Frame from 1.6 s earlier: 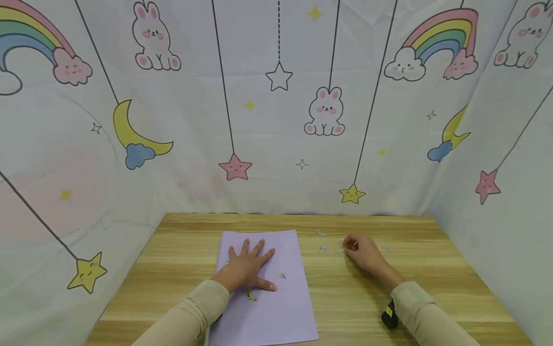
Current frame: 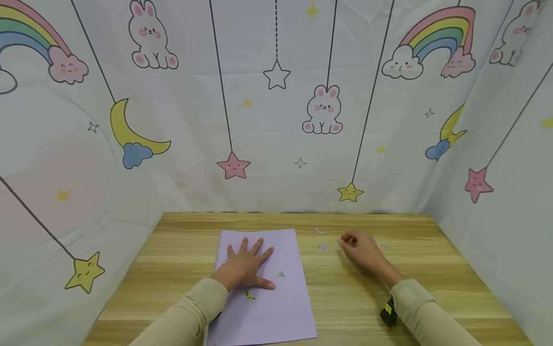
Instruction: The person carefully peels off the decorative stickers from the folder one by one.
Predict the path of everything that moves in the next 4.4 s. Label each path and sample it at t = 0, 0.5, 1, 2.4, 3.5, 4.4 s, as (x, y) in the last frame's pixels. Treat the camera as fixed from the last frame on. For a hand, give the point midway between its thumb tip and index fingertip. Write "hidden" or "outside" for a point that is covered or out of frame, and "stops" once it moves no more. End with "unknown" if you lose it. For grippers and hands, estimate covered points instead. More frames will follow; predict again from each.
right hand: (334, 239) (323, 232) (311, 239) (279, 258) (276, 270) (276, 269)

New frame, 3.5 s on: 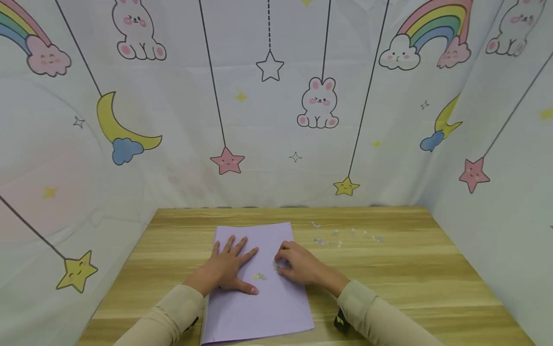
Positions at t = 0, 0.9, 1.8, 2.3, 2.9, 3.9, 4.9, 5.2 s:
small blue-green sticker: (277, 266) (277, 266) (277, 265) (277, 262) (282, 254) (298, 241) (329, 235) (339, 235)
right hand: (272, 265) (272, 264) (273, 262) (273, 259) (277, 251) (293, 239) (325, 231) (335, 233)

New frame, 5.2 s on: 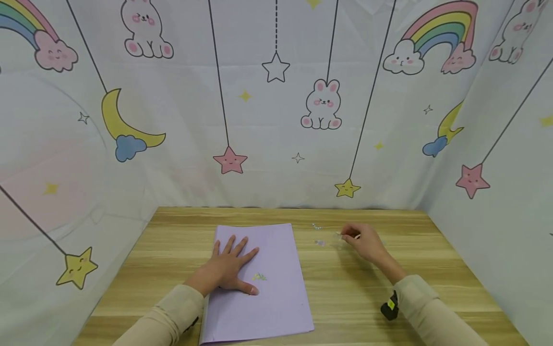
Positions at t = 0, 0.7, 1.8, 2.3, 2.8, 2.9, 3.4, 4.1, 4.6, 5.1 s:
small blue-green sticker: (340, 236) (352, 245) (354, 246) (353, 246) hidden hidden hidden hidden hidden hidden
right hand: (336, 234) (346, 240) (348, 244) (347, 241) (343, 237) (342, 236) (335, 231) (322, 231) (311, 237) (302, 239)

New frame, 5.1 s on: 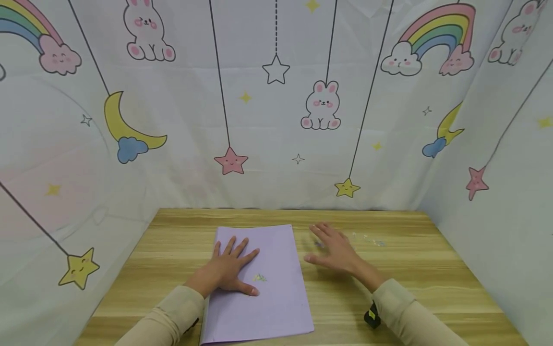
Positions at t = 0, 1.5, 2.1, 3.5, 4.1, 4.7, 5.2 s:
right hand: (303, 239) (271, 260) (260, 265) (255, 267) stops

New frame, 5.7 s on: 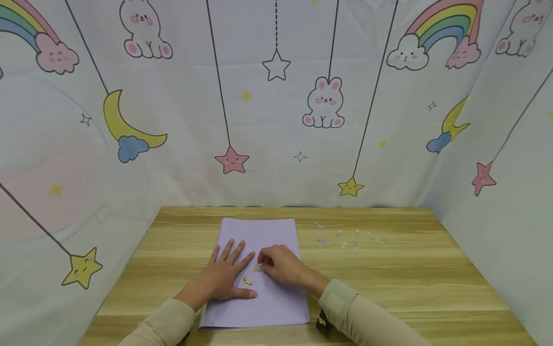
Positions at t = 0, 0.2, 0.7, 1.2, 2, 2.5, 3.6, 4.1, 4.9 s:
yellow-green sticker: (258, 267) (259, 267) (263, 263) (267, 258) (281, 245) (293, 246) (321, 241) (332, 240) (351, 240)
right hand: (257, 263) (258, 263) (262, 257) (266, 253) (280, 241) (290, 241) (317, 236) (329, 232) (348, 233)

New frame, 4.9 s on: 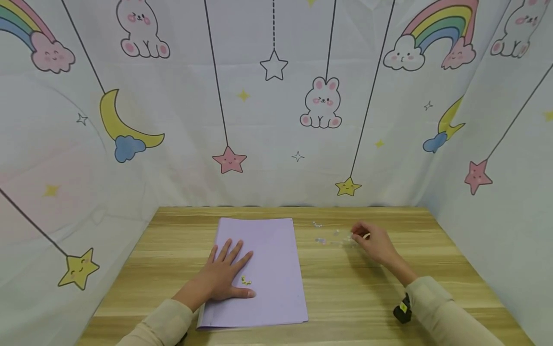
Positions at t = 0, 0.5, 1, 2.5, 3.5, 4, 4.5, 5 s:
yellow-green sticker: (348, 239) (361, 240) (366, 246) stops
right hand: (346, 233) (357, 235) (361, 240) (360, 243) (360, 239) (345, 235) (326, 240) (306, 243)

